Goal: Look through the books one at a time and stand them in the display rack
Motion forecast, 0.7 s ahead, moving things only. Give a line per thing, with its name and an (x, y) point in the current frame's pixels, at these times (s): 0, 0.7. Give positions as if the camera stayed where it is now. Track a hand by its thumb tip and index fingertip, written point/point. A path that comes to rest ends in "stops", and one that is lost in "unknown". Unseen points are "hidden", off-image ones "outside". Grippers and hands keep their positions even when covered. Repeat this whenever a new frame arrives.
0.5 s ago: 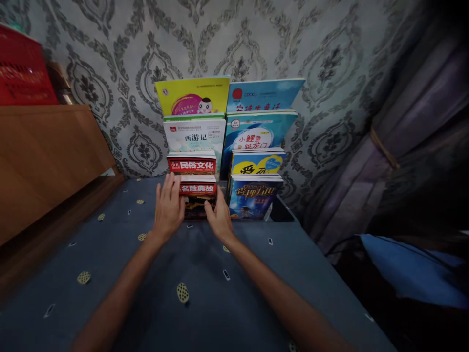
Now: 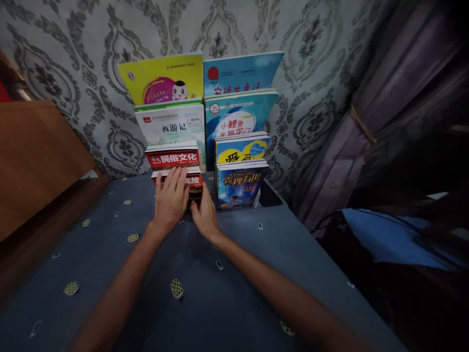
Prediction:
left hand: (187, 187)/(187, 169) (180, 195)/(182, 172)
right hand: (192, 202)/(200, 181) (241, 226)/(231, 213)

